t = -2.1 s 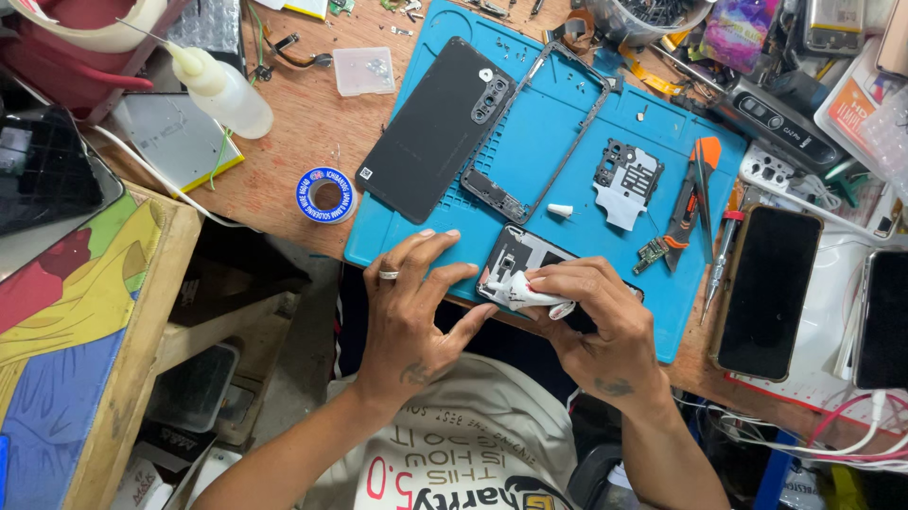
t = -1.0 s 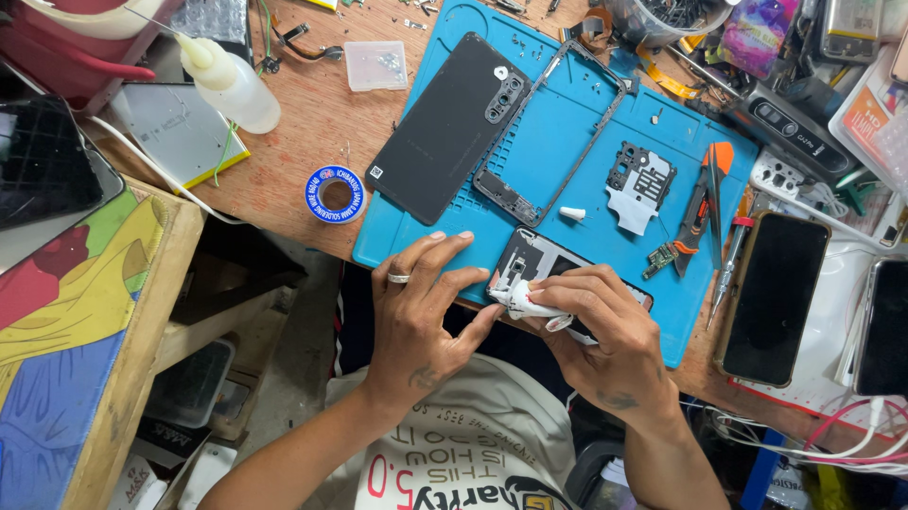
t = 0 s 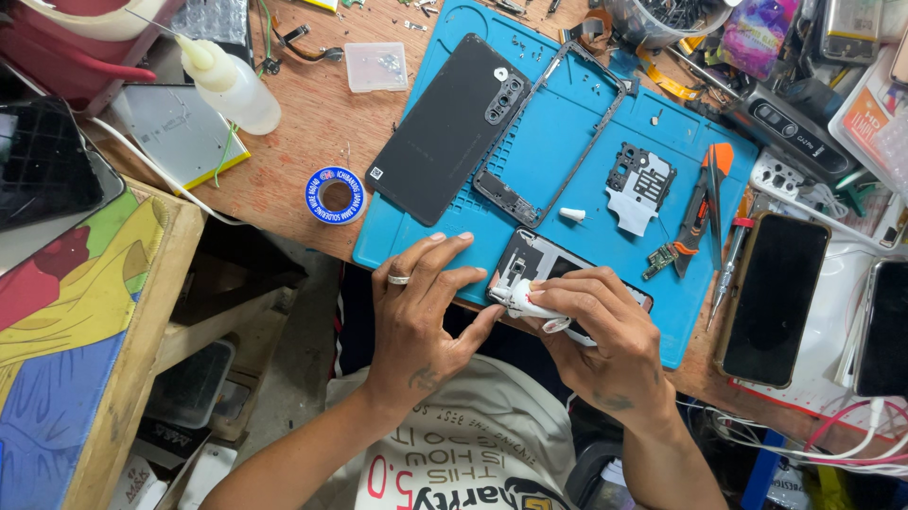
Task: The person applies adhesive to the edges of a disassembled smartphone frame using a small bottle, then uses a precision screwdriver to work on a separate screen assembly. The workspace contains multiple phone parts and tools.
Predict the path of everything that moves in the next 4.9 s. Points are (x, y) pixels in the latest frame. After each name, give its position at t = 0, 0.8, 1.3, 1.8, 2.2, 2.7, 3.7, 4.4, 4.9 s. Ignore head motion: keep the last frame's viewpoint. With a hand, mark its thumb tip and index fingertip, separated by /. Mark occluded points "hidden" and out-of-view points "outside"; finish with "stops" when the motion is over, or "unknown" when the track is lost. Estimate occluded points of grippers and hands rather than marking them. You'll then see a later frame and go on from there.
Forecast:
white glue tube: (535, 303) (535, 303) (536, 302) (537, 299) (538, 299) (538, 298) (542, 296) (543, 289) (543, 285)
right hand: (530, 324)/(534, 295) (531, 326)/(535, 296) (530, 322)/(537, 294) (544, 323)/(542, 291) (542, 319)/(541, 289) (542, 319)/(541, 289) (552, 319)/(545, 287) (554, 309)/(549, 279) (549, 305)/(549, 277)

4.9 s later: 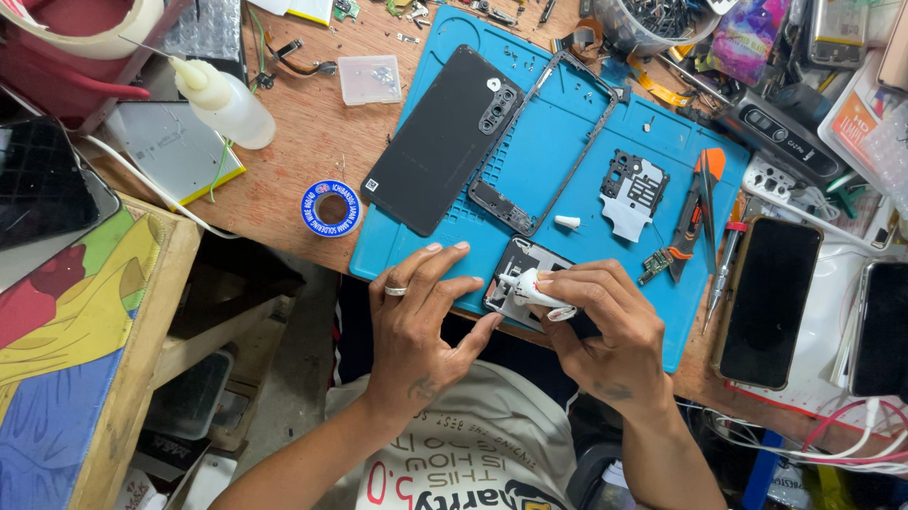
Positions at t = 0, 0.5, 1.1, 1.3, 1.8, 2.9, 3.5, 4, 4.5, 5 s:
white glue tube: (539, 292) (543, 289) (543, 288) (543, 286) (542, 287) (543, 284) (547, 279) (545, 279) (549, 276) (550, 272)
right hand: (546, 312)/(545, 284) (541, 308)/(548, 281) (540, 305)/(548, 281) (538, 302)/(547, 277) (540, 303)/(548, 278) (537, 299)/(550, 275) (541, 294)/(552, 269) (539, 292)/(549, 270) (539, 290)/(551, 265) (539, 287)/(554, 264)

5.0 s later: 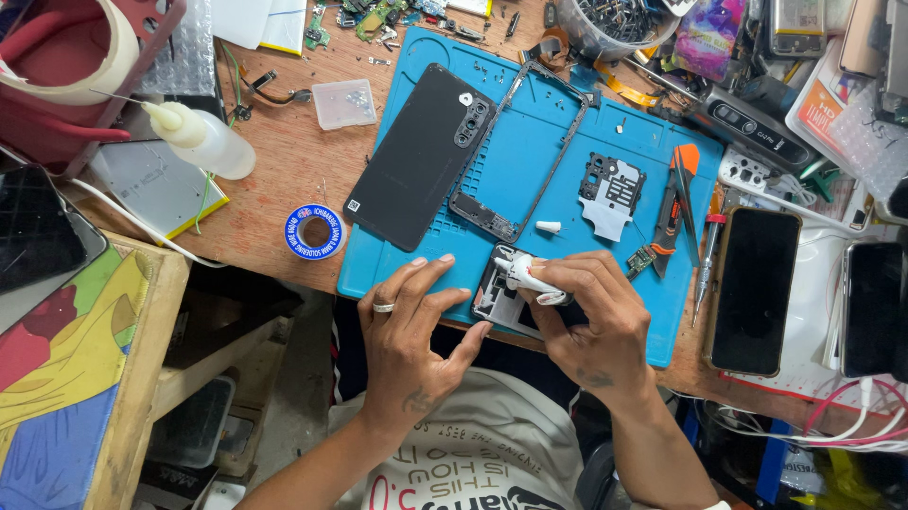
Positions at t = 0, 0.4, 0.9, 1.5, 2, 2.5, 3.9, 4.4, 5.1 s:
white glue tube: (532, 278) (532, 275) (534, 274) (535, 274) (536, 271) (537, 270) (664, 332) (658, 317) (616, 290)
right hand: (524, 293)/(535, 270) (523, 287)/(536, 267) (524, 286)/(538, 263) (523, 285)/(537, 264) (524, 281)/(540, 258) (525, 281)/(539, 258) (678, 346)/(668, 307) (665, 331)/(658, 309) (621, 302)/(600, 279)

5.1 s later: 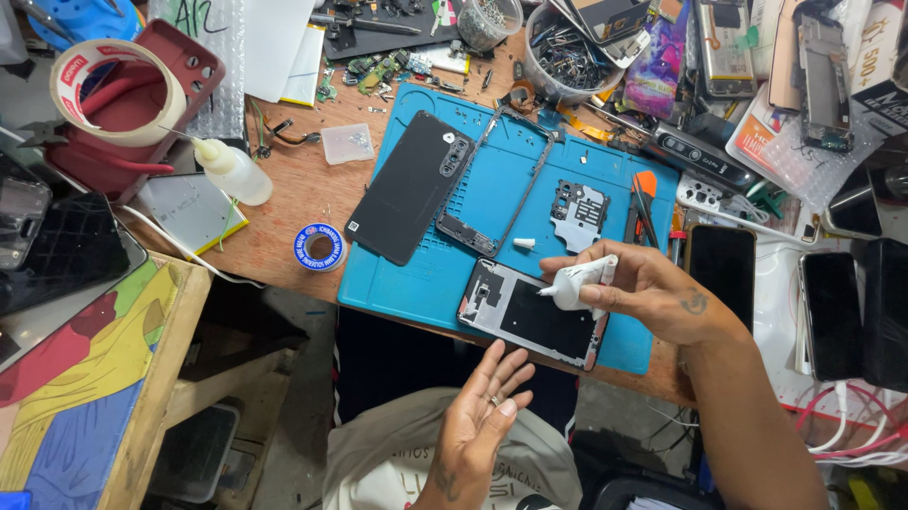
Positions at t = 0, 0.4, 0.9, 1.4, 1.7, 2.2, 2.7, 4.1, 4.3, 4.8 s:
white glue tube: (580, 282) (578, 281) (608, 312) (629, 343) (634, 344) (630, 357) (630, 353) (627, 380) (607, 375) (600, 373)
phone screen assembly: (533, 315) (532, 316) (543, 336) (548, 343) (553, 334) (548, 330) (546, 328) (546, 332) (536, 318) (535, 312)
left hand: (508, 401)/(499, 342) (520, 408)/(495, 340) (523, 414)/(507, 350) (527, 372)/(520, 326) (536, 341)/(520, 307) (540, 308)/(529, 324) (504, 336)/(506, 314) (506, 357)/(505, 333) (500, 329)/(492, 313) (497, 306)/(491, 305)
right hand: (584, 291)/(568, 275) (580, 286)/(568, 275) (611, 318)/(601, 305) (638, 346)/(616, 334) (642, 345)/(622, 329) (639, 360)/(621, 343) (637, 359)/(624, 343) (640, 384)/(614, 359) (618, 377)/(591, 353) (610, 377)/(591, 355)

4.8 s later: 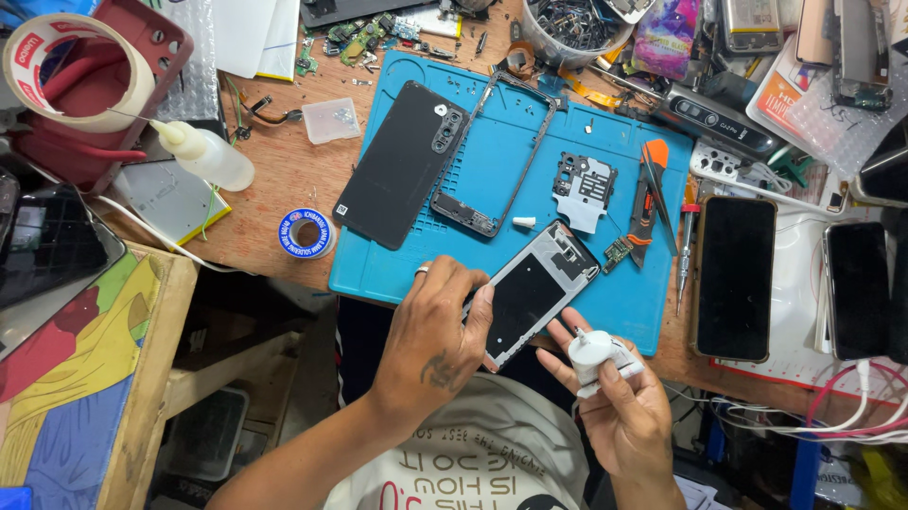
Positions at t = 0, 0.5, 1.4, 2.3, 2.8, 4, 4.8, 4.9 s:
white glue tube: (600, 356) (624, 349) (581, 317) (494, 325) (474, 326) stops
left hand: (489, 290)/(484, 288) (442, 357)/(418, 309) (496, 381)/(439, 312) (490, 377)/(424, 300) (486, 380)/(429, 306) stops
right hand: (610, 360)/(590, 337) (631, 356)/(626, 332) (577, 332)/(590, 307) (489, 341)/(500, 317) (481, 340)/(479, 316) stops

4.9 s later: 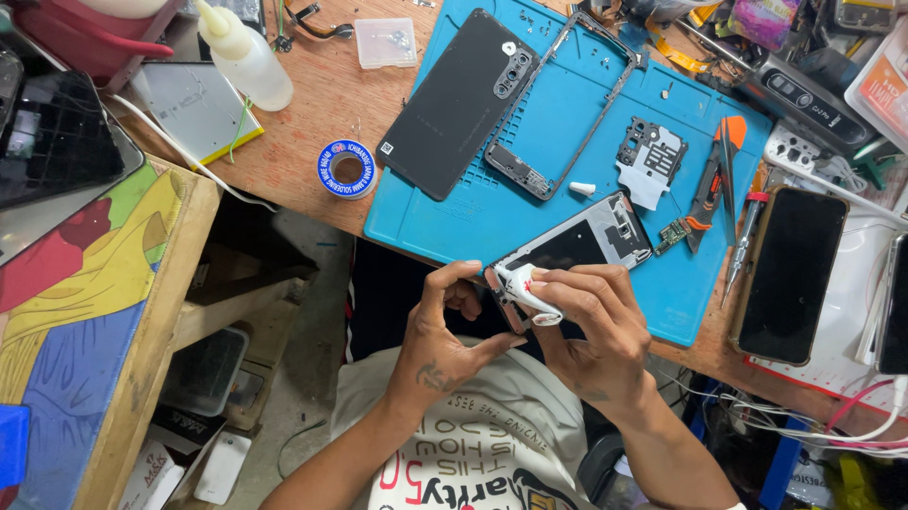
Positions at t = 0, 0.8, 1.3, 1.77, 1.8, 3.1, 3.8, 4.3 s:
white glue tube: (525, 290) (530, 289) (534, 290) (537, 288) (538, 288) (543, 285) stops
right hand: (533, 306)/(539, 284) (533, 304)/(540, 284) (537, 304)/(547, 284) (542, 303)/(549, 280) (541, 304)/(548, 281) (544, 300)/(555, 277) stops

